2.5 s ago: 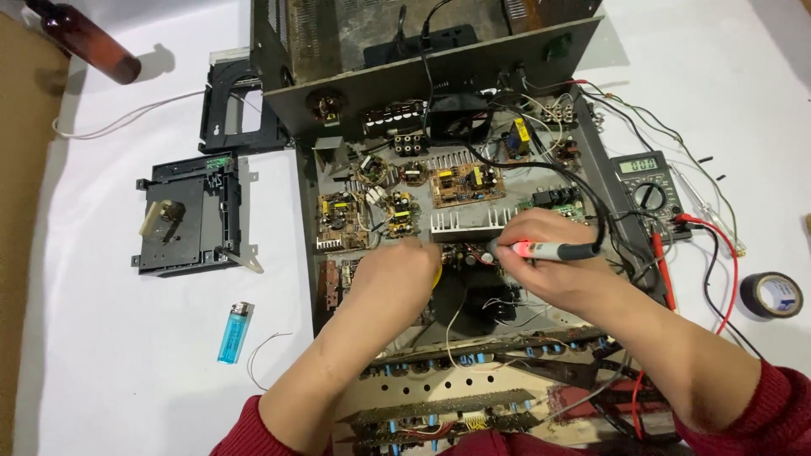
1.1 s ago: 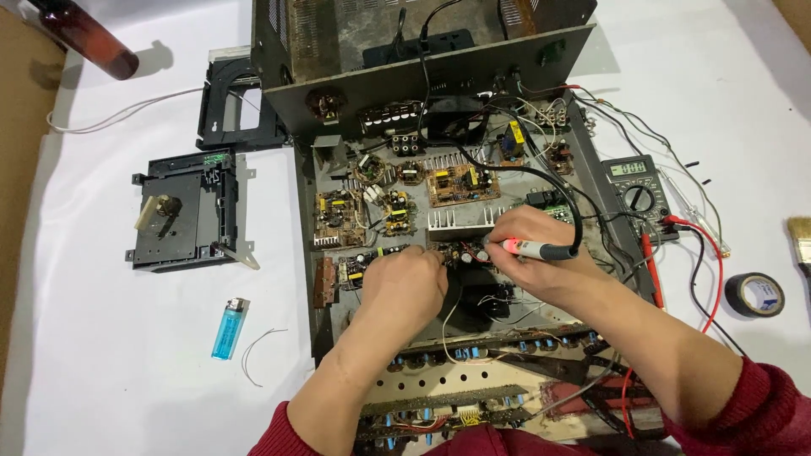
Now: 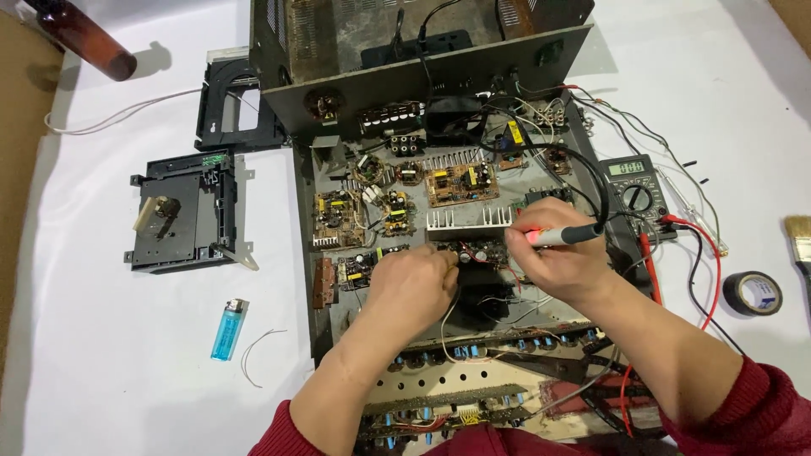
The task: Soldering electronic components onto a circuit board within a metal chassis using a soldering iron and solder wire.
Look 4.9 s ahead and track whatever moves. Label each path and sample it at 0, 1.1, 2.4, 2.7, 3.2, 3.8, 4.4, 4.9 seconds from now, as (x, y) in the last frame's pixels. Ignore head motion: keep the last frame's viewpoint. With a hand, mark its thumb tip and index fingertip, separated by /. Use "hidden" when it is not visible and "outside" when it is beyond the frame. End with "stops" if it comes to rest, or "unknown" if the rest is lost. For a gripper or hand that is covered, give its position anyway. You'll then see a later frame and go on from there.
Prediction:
soldering iron with white and grey handle: (542, 237) (528, 239) (540, 233) (582, 220) (581, 227) (569, 242) (565, 245) (563, 244)
left hand: (450, 272)/(450, 266) (454, 276)/(451, 269) (453, 282)/(448, 274) (456, 275)/(456, 271) (471, 273)/(461, 271) stops
right hand: (504, 228)/(509, 235) (498, 226)/(499, 239) (508, 227)/(509, 236) (544, 216)/(548, 224) (545, 228)/(549, 229) (536, 242)/(540, 243) stops

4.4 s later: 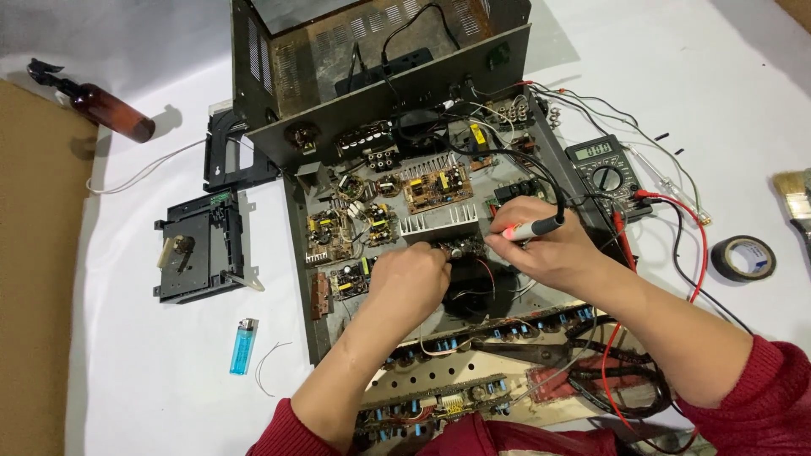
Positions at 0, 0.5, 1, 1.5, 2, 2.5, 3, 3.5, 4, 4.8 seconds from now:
soldering iron with white and grey handle: (517, 233) (515, 233) (516, 233) (507, 252) (493, 249) (504, 248) (569, 170) (566, 170) (567, 165) (424, 146)
yellow spool of solder wire: hidden hidden hidden hidden (399, 281) (406, 284) (412, 243) (416, 244) (415, 245) (339, 234)
left hand: (441, 268)/(435, 271) (442, 268)/(434, 271) (442, 266)/(434, 269) (402, 284)/(405, 275) (402, 267)/(403, 255) (410, 269)/(408, 254) (413, 241)/(413, 226) (388, 238)/(405, 236) (389, 240)/(409, 222) (337, 228)/(340, 218)
right hand: (486, 233)/(493, 235) (485, 234)/(490, 237) (485, 234)/(492, 234) (486, 263)/(485, 254) (485, 251)/(482, 246) (488, 252)/(489, 245) (546, 198)/(545, 183) (560, 183)/(558, 184) (552, 191)/(545, 187) (407, 152)/(401, 157)

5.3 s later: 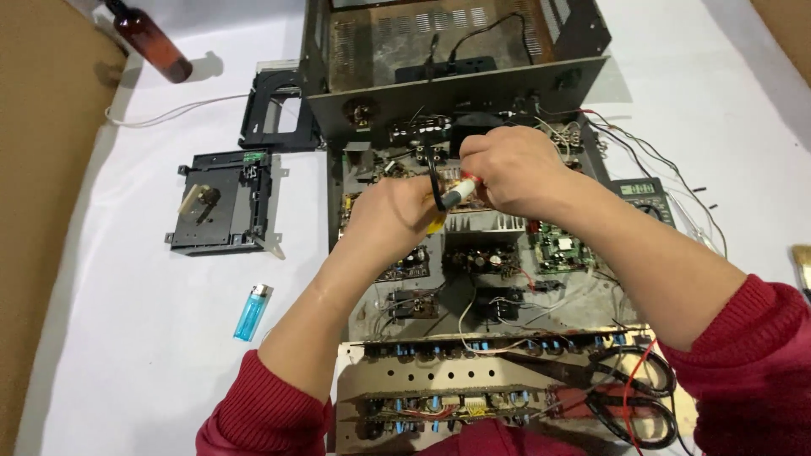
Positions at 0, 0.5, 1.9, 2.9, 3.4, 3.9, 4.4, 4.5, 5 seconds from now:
soldering iron with white and grey handle: (464, 189) (633, 123) (621, 222) (616, 221) (612, 222) (656, 194) (658, 183) (652, 178) (621, 196)
yellow spool of solder wire: (435, 222) (468, 272) hidden hidden hidden (505, 231) (486, 181) (483, 180) hidden
left hand: (436, 202)/(439, 197) (481, 274)/(472, 260) (530, 265)/(513, 260) (523, 261)/(512, 257) (526, 261)/(514, 258) (509, 237)/(496, 234) (504, 217)/(496, 214) (498, 206)/(492, 204) (496, 209)/(492, 203)
right hand: (465, 179)/(482, 177) (582, 136)/(588, 141) (592, 221)/(598, 223) (585, 224)/(592, 227) (582, 224)/(588, 227) (611, 203)/(618, 206) (606, 186)/(615, 184) (604, 179)/(613, 179) (586, 196)/(591, 198)

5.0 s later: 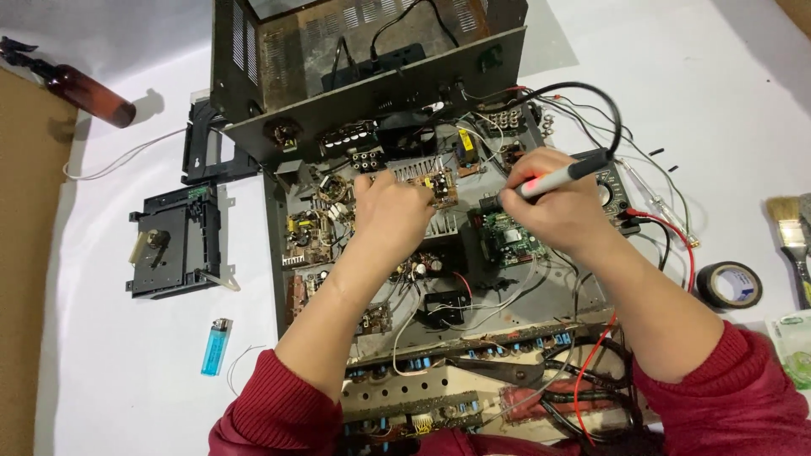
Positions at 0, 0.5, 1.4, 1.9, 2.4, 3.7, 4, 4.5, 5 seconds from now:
soldering iron with white and grey handle: (540, 186) (509, 200) (511, 197) (519, 184) (510, 186) (506, 193) stops
left hand: (427, 212)/(424, 206) (431, 207)/(425, 205) (426, 205)/(422, 208) (411, 192)/(412, 192) (414, 196)/(409, 198) (407, 198)/(410, 202) stops
right hand: (505, 191)/(510, 192) (483, 196)/(487, 202) (485, 196)/(488, 203) (480, 185)/(488, 180) (476, 187)/(480, 182) (472, 191)/(476, 189) stops

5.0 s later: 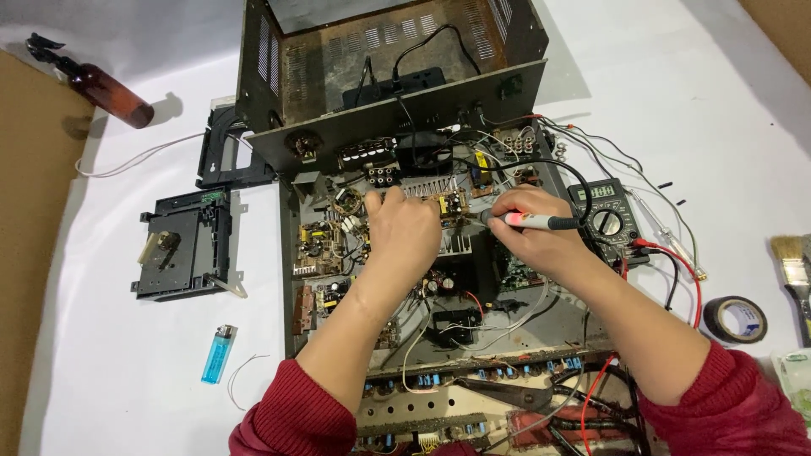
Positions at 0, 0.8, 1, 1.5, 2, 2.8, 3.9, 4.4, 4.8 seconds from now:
soldering iron with white and grey handle: (522, 220) (522, 223) (522, 223) (522, 224) (521, 224) (522, 223) (483, 187) (473, 198) (473, 199)
left hand: (422, 217)/(426, 224) (422, 218)/(425, 225) (422, 218)/(425, 225) (423, 218)/(425, 224) (422, 218)/(426, 225) (422, 219)/(426, 225) (387, 215)/(389, 222) (388, 221)/(389, 226) (386, 222)/(389, 228)
right hand: (490, 216)/(494, 217) (490, 215)/(495, 220) (490, 214)/(493, 219) (492, 216)/(491, 221) (491, 216)/(491, 222) (492, 218)/(492, 221) (449, 201)/(450, 190) (446, 206)/(446, 201) (447, 208)/(446, 204)

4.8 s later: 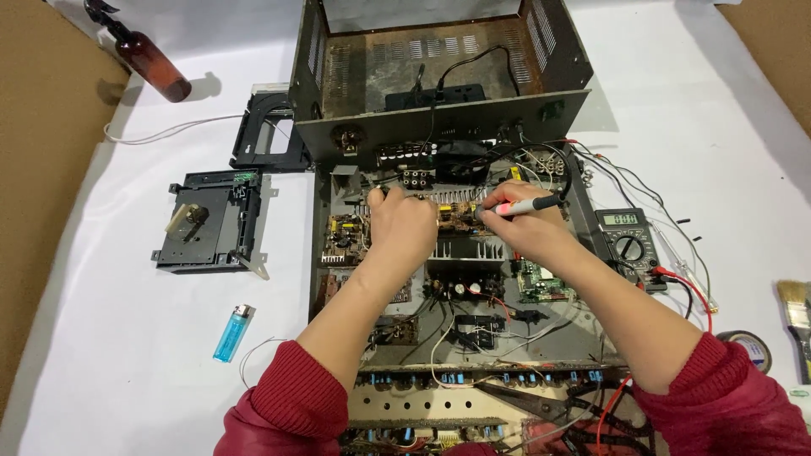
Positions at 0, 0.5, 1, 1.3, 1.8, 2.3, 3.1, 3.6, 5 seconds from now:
soldering iron with white and grey handle: (512, 208) (513, 210) (511, 207) (500, 212) (498, 215) (497, 216) (518, 191) (431, 225) (522, 141)
left hand: (421, 220)/(423, 226) (419, 223)/(421, 229) (404, 218)/(407, 229) (403, 221)/(407, 234) (403, 220)/(407, 236) (406, 220)/(408, 236) (388, 223)/(385, 224) (408, 254)/(407, 250) (295, 263)/(302, 263)
right hand: (485, 214)/(484, 210) (486, 214)/(484, 210) (478, 214)/(480, 209) (471, 218)/(471, 212) (472, 218)/(468, 215) (470, 220)/(469, 215) (482, 196)/(480, 196) (431, 248)/(455, 240) (482, 131)/(479, 146)

